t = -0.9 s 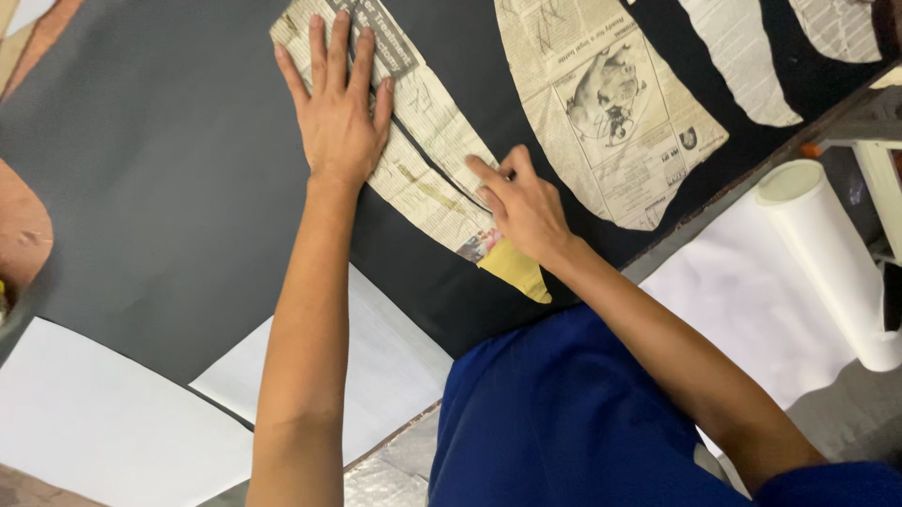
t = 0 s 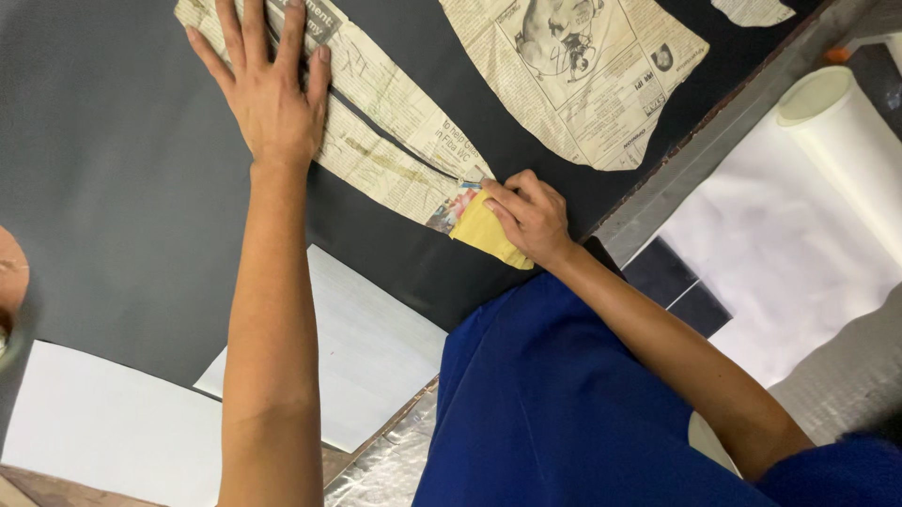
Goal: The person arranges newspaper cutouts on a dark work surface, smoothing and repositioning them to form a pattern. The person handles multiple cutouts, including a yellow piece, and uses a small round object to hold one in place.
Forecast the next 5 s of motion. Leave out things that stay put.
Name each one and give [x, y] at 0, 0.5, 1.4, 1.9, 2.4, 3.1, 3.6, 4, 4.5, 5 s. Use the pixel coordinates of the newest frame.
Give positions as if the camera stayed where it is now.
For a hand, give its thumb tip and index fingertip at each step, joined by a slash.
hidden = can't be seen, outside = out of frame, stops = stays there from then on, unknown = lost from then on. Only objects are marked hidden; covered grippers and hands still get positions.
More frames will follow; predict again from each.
slit newspaper cutout with yellow tip: [374, 124] [378, 122] [371, 128] [377, 132] [375, 130] [368, 125] [354, 125] [348, 127] [357, 129] [367, 132]
left hand: [322, 46]/outside [324, 48]/[294, 1] [377, 105]/[327, 49] [360, 95]/[309, 38] [356, 83]/[301, 24] [330, 53]/outside [316, 55]/outside unknown
right hand: [486, 202]/[485, 178] [489, 200]/[484, 172] [491, 201]/[488, 183] [495, 207]/[492, 190] [494, 205]/[491, 188] [488, 202]/[488, 183] [349, 80]/[328, 24] [343, 86]/[325, 30] [426, 166]/[408, 129] [480, 208]/[482, 177]

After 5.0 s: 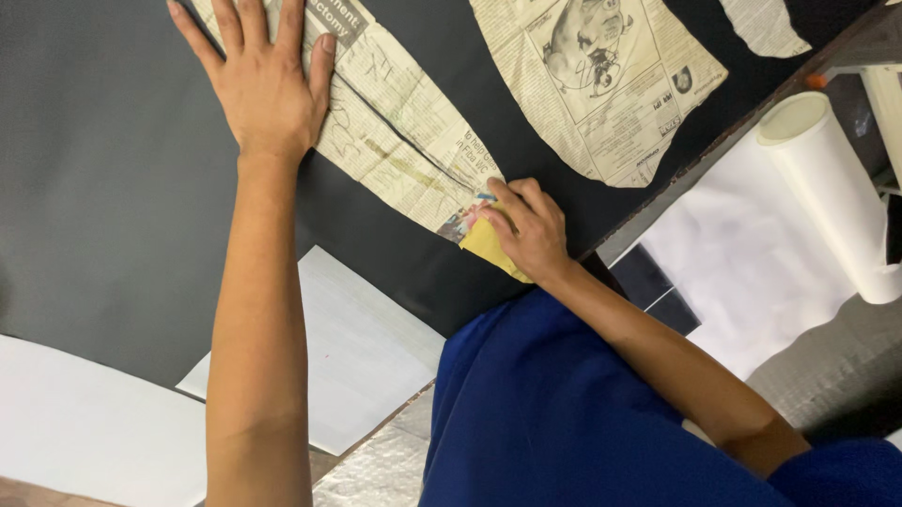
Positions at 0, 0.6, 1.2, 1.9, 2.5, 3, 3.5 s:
slit newspaper cutout with yellow tip: [378, 120] [379, 114] [381, 115] [376, 102] [378, 102] [377, 91] [380, 101]
left hand: [327, 33]/outside [326, 29]/outside [320, 21]/outside [310, 11]/outside [328, 13]/outside [331, 6]/outside [337, 14]/outside
right hand: [485, 211]/[492, 180] [500, 203]/[507, 181] stops

